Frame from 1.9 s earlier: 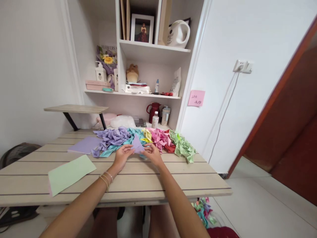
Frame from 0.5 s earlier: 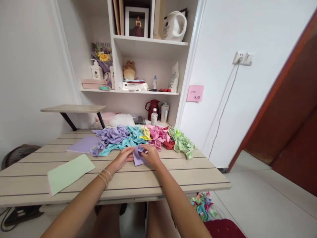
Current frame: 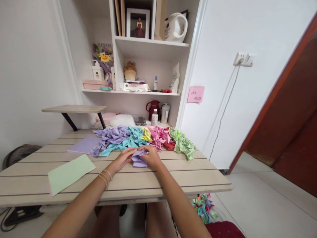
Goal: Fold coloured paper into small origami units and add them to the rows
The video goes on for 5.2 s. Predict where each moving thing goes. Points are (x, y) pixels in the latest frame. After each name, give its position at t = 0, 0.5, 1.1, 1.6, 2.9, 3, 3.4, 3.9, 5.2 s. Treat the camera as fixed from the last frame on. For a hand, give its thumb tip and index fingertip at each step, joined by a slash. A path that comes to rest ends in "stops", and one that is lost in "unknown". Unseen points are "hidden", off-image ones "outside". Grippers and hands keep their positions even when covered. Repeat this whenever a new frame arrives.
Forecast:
purple folded origami paper: (139, 159) (140, 160) (139, 160) (139, 158) (139, 150) (140, 150) (140, 150) (139, 153) (138, 153)
right hand: (142, 155)/(137, 152) (143, 157)/(138, 153) (141, 156)/(136, 154) (143, 155)/(138, 151) (144, 152)/(141, 144) (144, 153)/(141, 144) (141, 153)/(141, 144) (142, 152)/(141, 149) (141, 151)/(139, 150)

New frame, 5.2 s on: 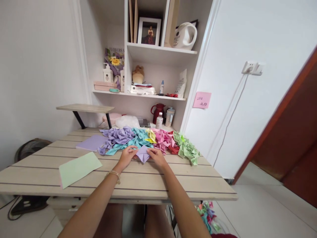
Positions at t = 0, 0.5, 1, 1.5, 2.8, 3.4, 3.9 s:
right hand: (147, 152)/(145, 151) (144, 158)/(144, 150) (143, 160)/(142, 155) (145, 153)/(149, 144) (146, 156)/(150, 157) (147, 153)/(147, 151) (146, 155)/(146, 152)

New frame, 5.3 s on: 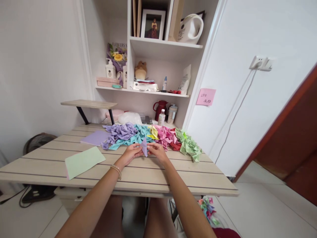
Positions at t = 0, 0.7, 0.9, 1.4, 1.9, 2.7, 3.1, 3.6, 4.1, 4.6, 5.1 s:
right hand: (148, 148)/(146, 145) (149, 148)/(147, 145) (148, 150)/(147, 145) (149, 152)/(146, 147) (148, 148)/(147, 148) (147, 148)/(147, 144) (146, 149)/(146, 148) (148, 147)/(150, 148) (148, 147)/(148, 143) (150, 145)/(148, 153) (150, 145)/(148, 145)

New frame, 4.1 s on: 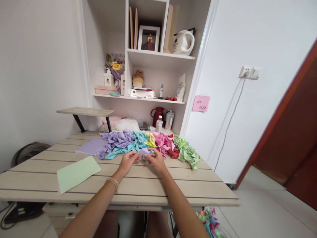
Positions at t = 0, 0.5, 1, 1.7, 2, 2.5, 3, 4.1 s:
purple folded origami paper: (144, 152) (142, 154) (143, 154) (143, 160) (142, 156) (144, 159) (142, 162) (140, 156)
left hand: (140, 155)/(140, 156) (140, 155)/(139, 156) (140, 155)/(139, 156) (143, 159)/(142, 158) (140, 156)/(140, 156) (142, 158)/(143, 158) (143, 161)/(143, 159) (140, 156)/(139, 154)
right hand: (146, 156)/(146, 151) (148, 153)/(146, 162) (147, 153)/(146, 153) (146, 157)/(145, 157) (146, 157)/(143, 152) (147, 158)/(145, 157) (144, 158)/(143, 158) (143, 158)/(143, 153)

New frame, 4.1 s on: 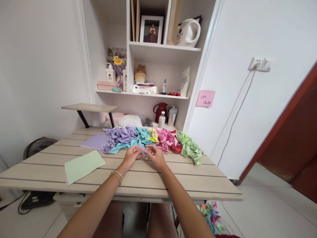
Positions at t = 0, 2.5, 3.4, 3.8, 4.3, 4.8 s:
light green paper sheet: (84, 166) (123, 151) (148, 145) (145, 145) (142, 145) (141, 144)
right hand: (145, 152)/(145, 148) (140, 147)/(137, 148) (157, 149)/(157, 149) (154, 152)/(151, 146) (150, 159)/(147, 149) (152, 155)/(152, 154)

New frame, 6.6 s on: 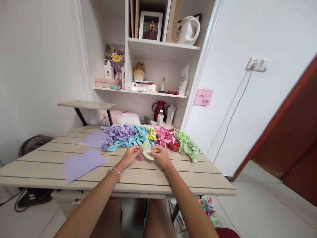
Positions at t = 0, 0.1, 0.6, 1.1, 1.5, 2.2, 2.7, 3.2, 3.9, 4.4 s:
light green paper sheet: (147, 150) (147, 150) (147, 151) (147, 152) (147, 152) (148, 158) (146, 153) (147, 153) (144, 151) (143, 149)

